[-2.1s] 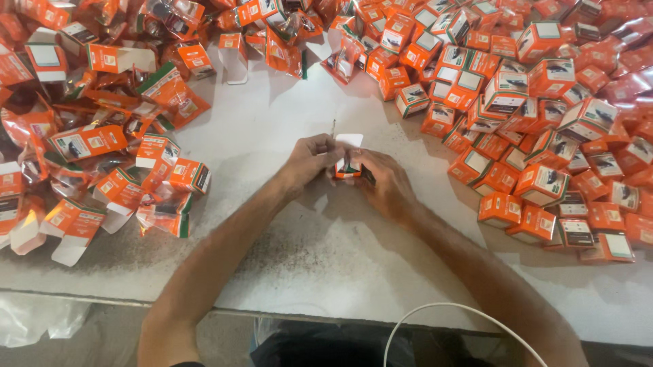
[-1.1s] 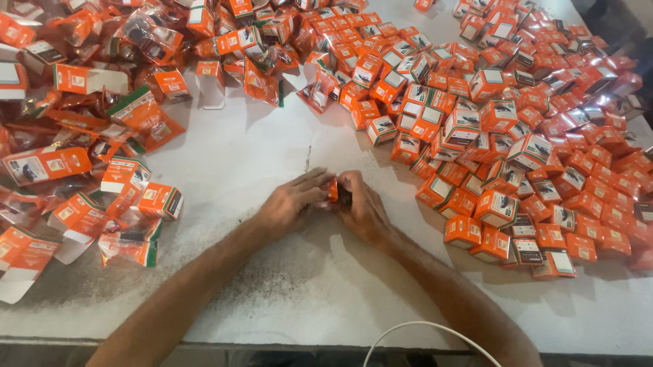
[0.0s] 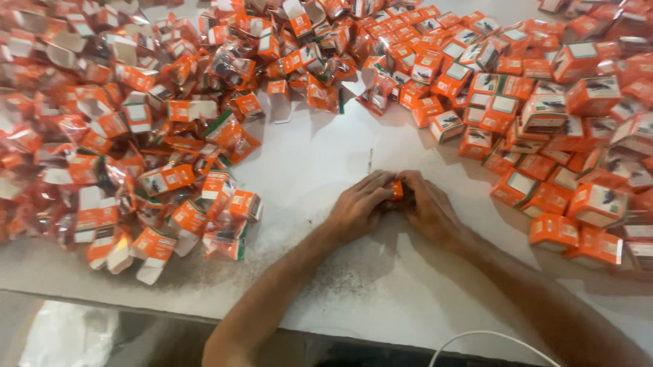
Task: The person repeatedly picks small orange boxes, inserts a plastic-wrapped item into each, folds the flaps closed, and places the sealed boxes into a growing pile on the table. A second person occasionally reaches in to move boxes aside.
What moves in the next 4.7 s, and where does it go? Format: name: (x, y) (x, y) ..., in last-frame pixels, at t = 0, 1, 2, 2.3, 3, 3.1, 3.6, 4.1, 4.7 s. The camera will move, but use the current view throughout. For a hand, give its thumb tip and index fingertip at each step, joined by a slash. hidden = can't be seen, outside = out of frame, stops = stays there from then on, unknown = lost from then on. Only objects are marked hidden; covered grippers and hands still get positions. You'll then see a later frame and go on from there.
small orange box: (398, 191) (382, 187) (445, 147) stops
small orange box: (279, 98) (279, 98) (410, 161) (389, 180) (381, 177) (379, 179) (376, 186) (374, 185) (378, 200)
plastic-wrapped item: (375, 92) (375, 92) (375, 92) (386, 111) (379, 182) (380, 184) (377, 181) (372, 179) hidden
left hand: (384, 204)/(389, 191) (312, 118)/(308, 100) (384, 92)/(379, 60) (381, 115)/(378, 101) (376, 202)/(379, 175) (383, 202)/(381, 179) (373, 179)/(365, 165) (362, 177)/(373, 172) (377, 214)/(377, 191)
right hand: (396, 200)/(400, 176) (382, 199)/(384, 176) (403, 179)/(418, 149) (387, 197)/(395, 165) (383, 198)/(388, 178) (381, 200)/(385, 175) (375, 208)/(381, 172) (378, 205)/(378, 178) (382, 210)/(395, 188)

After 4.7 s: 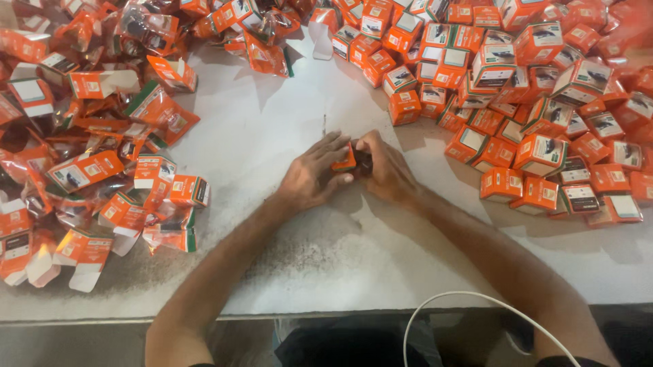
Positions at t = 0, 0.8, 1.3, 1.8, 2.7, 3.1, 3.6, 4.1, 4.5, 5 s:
small orange box: (347, 160) (360, 152) (362, 80) stops
small orange box: (172, 73) (172, 73) (191, 67) (366, 118) (353, 151) (352, 150) (347, 149) (340, 151) (347, 153) (352, 152)
plastic-wrapped item: (267, 57) (267, 57) (267, 57) (267, 57) (345, 142) (346, 143) (346, 144) (340, 151) hidden hidden
left hand: (346, 174)/(345, 151) (346, 174)/(348, 168) (205, 67)/(157, 33) (346, 89)/(337, 45) (347, 164)/(344, 152) (347, 162)/(348, 138) (345, 144)/(340, 134) (329, 142)/(335, 141) (340, 154)/(345, 137) (345, 163)/(342, 154)
right hand: (351, 170)/(363, 146) (353, 169)/(363, 135) (361, 147)/(373, 110) (354, 139)/(365, 98) (351, 165)/(356, 138) (352, 163)/(355, 129) (348, 165)/(358, 129) (347, 166)/(343, 139) (350, 167)/(355, 144) (351, 165)/(359, 136)

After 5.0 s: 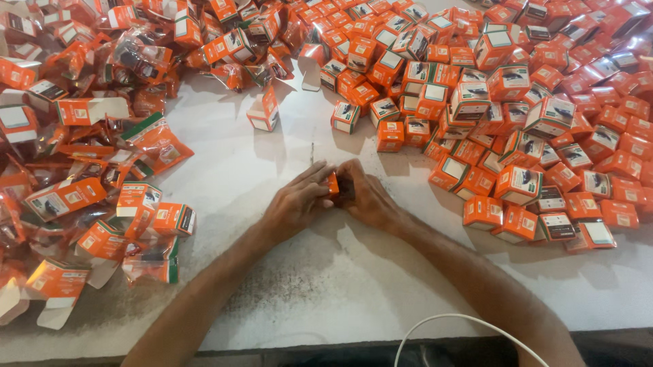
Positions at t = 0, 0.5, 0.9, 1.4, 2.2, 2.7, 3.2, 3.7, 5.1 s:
small orange box: (336, 187) (336, 185) (339, 182) (345, 166) (402, 93) stops
small orange box: (263, 111) (263, 111) (263, 111) (263, 111) (329, 163) (328, 175) (331, 181) (331, 188) (333, 190)
plastic-wrapped item: (279, 62) (279, 62) (279, 62) (279, 62) (269, 59) (293, 139) (333, 184) (330, 190) hidden
left hand: (327, 199)/(324, 191) (323, 200)/(325, 189) (326, 200)/(330, 183) (325, 191)/(321, 171) (274, 78)/(260, 28) (296, 144)/(289, 134) (333, 204)/(323, 171) (323, 182)/(327, 169) (320, 202)/(323, 187)
right hand: (334, 200)/(342, 171) (330, 206)/(335, 167) (340, 196)/(341, 156) (354, 190)/(348, 151) (324, 184)/(336, 152) (333, 193)/(335, 168) (331, 196)/(331, 177) (334, 203)/(331, 176) (335, 205)/(348, 178)

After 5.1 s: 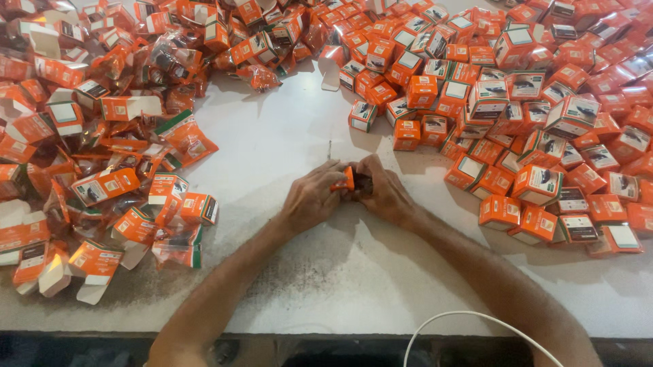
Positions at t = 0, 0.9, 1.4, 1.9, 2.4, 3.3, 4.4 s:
small orange box: (350, 180) (443, 90) (422, 92) stops
small orange box: (199, 208) (199, 208) (199, 208) (199, 208) (271, 172) (293, 136) (341, 196)
small orange box: (167, 190) (167, 190) (167, 190) (167, 190) (224, 158) (235, 129) (235, 129)
plastic-wrapped item: (178, 249) (178, 249) (178, 249) (209, 225) (239, 202) (281, 164) (309, 178)
plastic-wrapped item: (187, 139) (187, 139) (189, 136) (321, 144) (351, 157) (335, 159) (332, 151)
left hand: (337, 190)/(341, 175) (336, 189)/(332, 163) (245, 124)/(214, 90) (260, 155)/(235, 125) (275, 196)/(231, 161) (287, 163)/(282, 159) (308, 198)/(295, 172)
right hand: (352, 194)/(365, 167) (378, 144)/(405, 125) (359, 176)/(360, 145) (362, 178)/(362, 146) (362, 192)/(361, 158) (347, 197)/(343, 168) (335, 219)/(339, 190)

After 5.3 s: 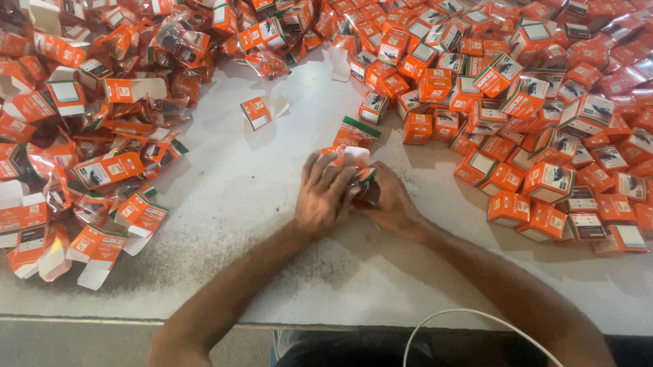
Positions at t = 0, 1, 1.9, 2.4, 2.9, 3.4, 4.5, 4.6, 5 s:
small orange box: (361, 181) (352, 178) (355, 183) (359, 183) (459, 113) stops
small orange box: (256, 112) (256, 112) (256, 112) (256, 112) (269, 113) (392, 144) (362, 174) stops
plastic-wrapped item: (353, 138) (353, 138) (353, 138) (353, 138) (353, 138) (350, 127) (366, 184) (363, 181) (360, 175)
left hand: (357, 189)/(354, 170) (350, 178)/(350, 162) (353, 194)/(356, 176) (363, 209)/(359, 188) (279, 120)/(265, 99) (365, 169)/(367, 140) (356, 199)/(373, 172) (357, 195)/(365, 166) (365, 182)/(361, 168)
right hand: (351, 208)/(356, 172) (354, 197)/(358, 168) (364, 199)/(375, 172) (360, 203)/(365, 164) (356, 191)/(361, 159) (380, 159)/(401, 138) (362, 193)/(366, 168) stops

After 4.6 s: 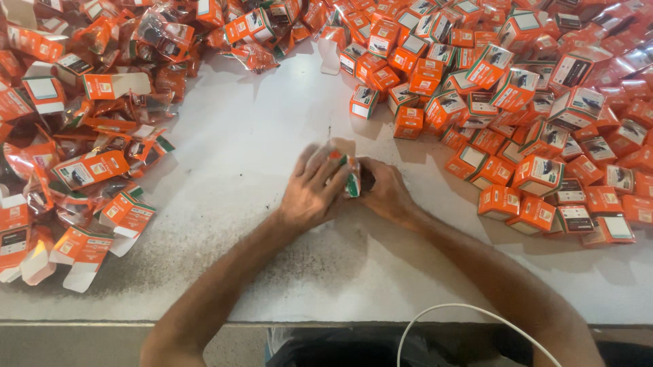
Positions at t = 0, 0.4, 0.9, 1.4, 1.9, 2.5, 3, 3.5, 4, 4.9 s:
small orange box: (349, 169) (345, 170) (348, 177) (343, 179) (341, 178) (342, 175) (352, 169) (356, 166) (428, 69) (415, 83)
small orange box: (247, 25) (247, 25) (247, 25) (247, 25) (247, 25) (247, 25) (247, 25) (247, 25) (247, 25) (290, 70)
plastic-wrapped item: (254, 56) (254, 56) (254, 56) (254, 56) (254, 56) (254, 56) (254, 56) (254, 56) (254, 56) (294, 112)
left hand: (344, 192)/(350, 163) (352, 178)/(347, 164) (342, 182)/(346, 158) (341, 178)/(336, 176) (339, 168)/(337, 164) (337, 168)/(337, 163) (342, 187)/(350, 162) (341, 188)/(354, 167) (322, 148)/(314, 121) (298, 87)/(288, 53)
right hand: (345, 190)/(349, 165) (346, 191)/(350, 161) (342, 201)/(348, 169) (339, 201)/(345, 163) (343, 196)/(343, 165) (340, 191)/(346, 175) (351, 186)/(368, 156) (349, 184)/(368, 153) (378, 136)/(414, 103) (355, 156)/(367, 122)

